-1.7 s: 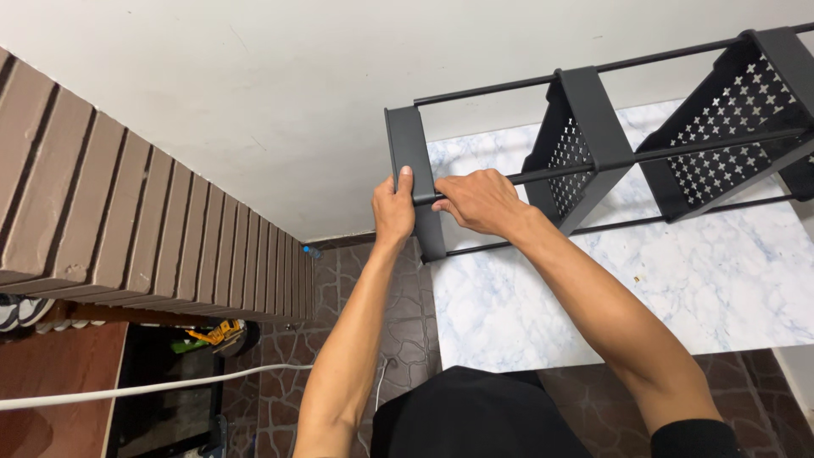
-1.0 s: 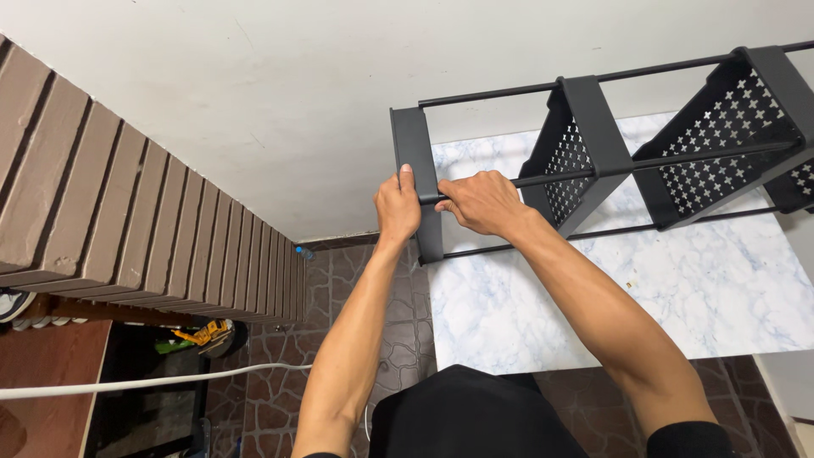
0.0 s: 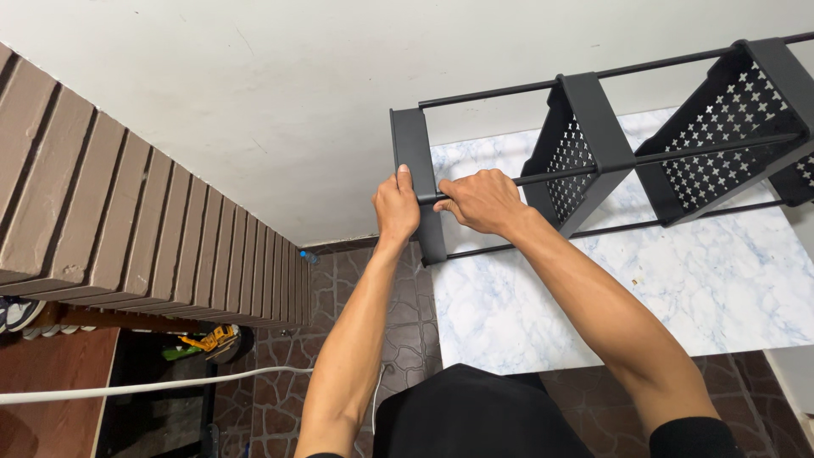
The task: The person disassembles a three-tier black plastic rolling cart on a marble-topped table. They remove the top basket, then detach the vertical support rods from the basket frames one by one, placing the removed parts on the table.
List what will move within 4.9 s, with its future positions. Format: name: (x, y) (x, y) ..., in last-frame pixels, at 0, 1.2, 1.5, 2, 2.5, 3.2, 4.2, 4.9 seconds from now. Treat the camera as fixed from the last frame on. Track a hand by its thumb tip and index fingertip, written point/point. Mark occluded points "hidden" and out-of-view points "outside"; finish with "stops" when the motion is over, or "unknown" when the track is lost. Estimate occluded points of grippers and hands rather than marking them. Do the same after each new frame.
black tiered rolling cart frame: (661, 150) (663, 151) (665, 149) (681, 159) (686, 157) (704, 145) (701, 172) (696, 182)
black perforated plastic basket: (417, 181) (415, 181) (417, 181) (420, 191) (416, 184) (420, 184) (432, 210) (434, 218)
black support rod: (515, 182) (513, 182) (494, 123) stops
left hand: (401, 166)/(408, 190) (402, 165)/(407, 188) (405, 164)/(409, 185) (365, 198)/(387, 191) (423, 226)/(405, 217) (430, 222)/(415, 214) (427, 206)/(415, 188) (426, 201)/(414, 187)
right hand: (434, 210)/(458, 199) (435, 211)/(455, 195) (454, 206)/(469, 177) (542, 217)/(568, 201) (564, 223)/(617, 187) (584, 192)/(620, 174) (566, 172)/(597, 167) (564, 172)/(593, 169)

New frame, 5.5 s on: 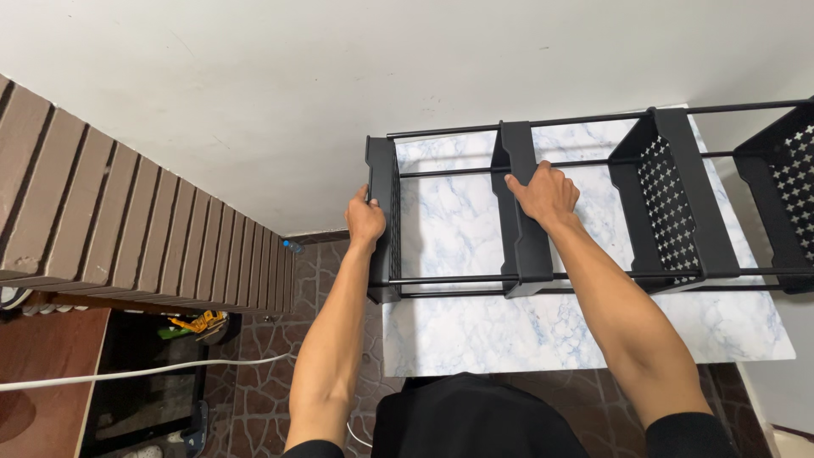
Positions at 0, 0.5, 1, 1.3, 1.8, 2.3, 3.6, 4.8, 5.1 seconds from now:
black tiered rolling cart frame: (630, 204) (632, 201) (614, 201) (614, 201) (614, 201) (609, 202) (613, 202) (617, 212) (619, 212)
black perforated plastic basket: (383, 216) (382, 214) (377, 211) (372, 212) (371, 209) (371, 207) (371, 208) (372, 210) (366, 214)
left hand: (372, 202)/(365, 185) (375, 208)/(364, 191) (366, 234)/(361, 233) (355, 236)/(355, 238) (356, 236)/(356, 244) (355, 235)/(356, 248) stops
right hand: (508, 181)/(540, 181) (506, 187)/(537, 167) (420, 241)/(422, 229) (386, 285)/(386, 268) (376, 282)/(393, 276) (377, 285)/(395, 277) (379, 286)/(400, 281) (380, 290)/(401, 284) (385, 289)/(407, 283)

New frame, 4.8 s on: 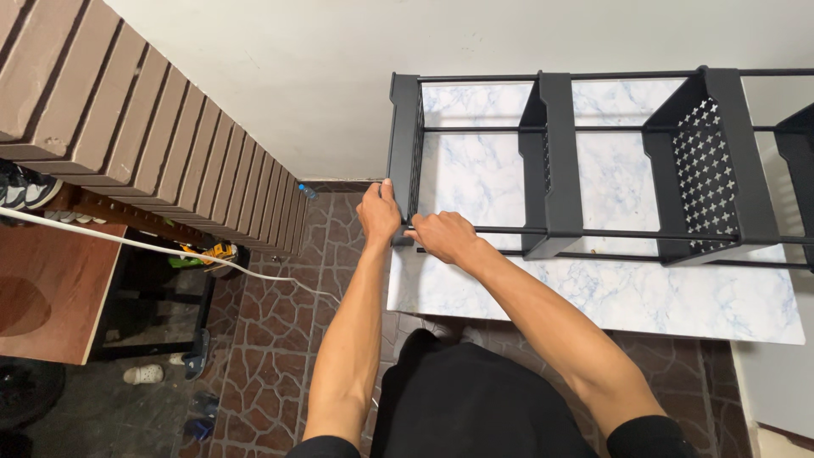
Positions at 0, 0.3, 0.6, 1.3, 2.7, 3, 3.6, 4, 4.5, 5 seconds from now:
black tiered rolling cart frame: (668, 170) (669, 171) (678, 167) (654, 185) (649, 211) (674, 223) stops
black perforated plastic basket: (406, 155) (400, 159) (395, 164) (362, 160) (377, 148) (385, 148) (438, 165) (445, 181) (454, 190) (503, 180)
left hand: (387, 180)/(386, 191) (383, 182)/(383, 195) (380, 188)/(380, 200) (355, 217)/(352, 214) (360, 211)/(358, 208) (367, 218)/(364, 215) (395, 248)/(389, 241) (346, 190)/(324, 165) (354, 176)/(344, 144) (399, 116)/(411, 111)
right hand: (407, 235)/(428, 232) (412, 235)/(434, 232) (422, 229)/(443, 228) (419, 244)/(444, 240) (397, 268)/(423, 265) (398, 264)/(428, 262) (482, 189)/(483, 170) (484, 221)/(481, 194) (565, 230)/(568, 210) (660, 226)/(632, 186)

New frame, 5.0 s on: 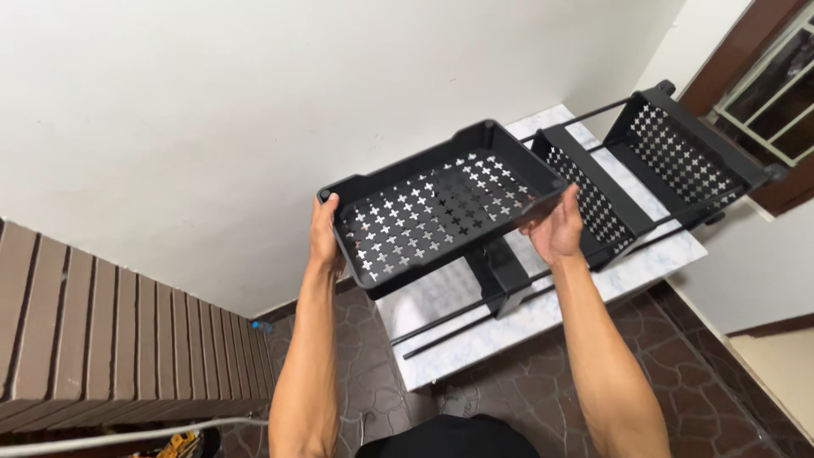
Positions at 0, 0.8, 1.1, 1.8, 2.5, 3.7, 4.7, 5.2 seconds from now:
black perforated plastic basket: (441, 210) (447, 162) (445, 163) (428, 114) (407, 130) (407, 195) (407, 190) (393, 188)
black support rod: (395, 178) (395, 178) (395, 178) (395, 178) (395, 178) (395, 178) (395, 178) (390, 202)
left hand: (334, 196)/(341, 190) (330, 176)/(369, 188) (330, 174)/(366, 187) (303, 128)/(336, 127) (319, 141)/(312, 143) (354, 217)/(347, 204) (353, 203)/(345, 199) (381, 216)/(381, 201)
right hand: (571, 189)/(537, 173) (543, 109)/(548, 114) (558, 99)/(542, 109) (559, 71)/(529, 72) (495, 115)/(499, 115) (452, 177)/(454, 179) (464, 161)/(467, 164) (459, 178)/(460, 180)

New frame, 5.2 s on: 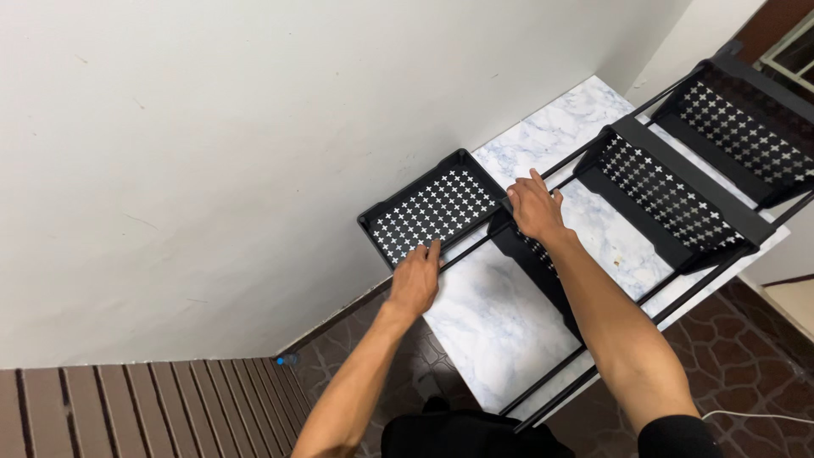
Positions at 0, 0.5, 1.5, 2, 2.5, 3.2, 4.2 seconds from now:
black support rod: (463, 253) (454, 237) stops
left hand: (440, 261)/(435, 242) (434, 248)/(433, 261) (431, 261)/(422, 261) (428, 258)/(423, 263) (427, 265)/(419, 264) (426, 264)/(418, 265) (420, 263)/(419, 261)
right hand: (512, 194)/(510, 194) (512, 201)/(509, 192) (457, 240)/(453, 236) (449, 243)/(448, 239) stops

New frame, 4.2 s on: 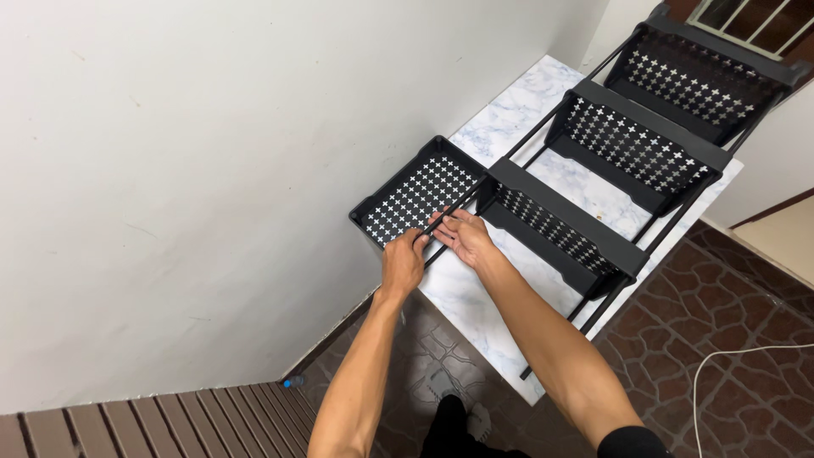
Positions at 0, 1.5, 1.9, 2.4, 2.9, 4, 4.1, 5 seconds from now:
black support rod: (448, 212) (441, 221) (444, 221) (459, 212) (458, 215) (409, 202) (410, 193) (415, 167)
left hand: (423, 233)/(422, 233) (419, 233)/(421, 252) (417, 243)/(416, 258) (425, 239)/(427, 252) (433, 244)/(428, 242) (386, 238)/(384, 232) (386, 229)/(384, 223) (390, 211)/(389, 209)
right hand: (447, 217)/(442, 211) (439, 225)/(439, 220) (435, 222)/(434, 225) (447, 219)/(444, 219) (450, 216)/(448, 219) (415, 212)/(411, 211) (414, 205)/(410, 204) (416, 188)/(412, 195)

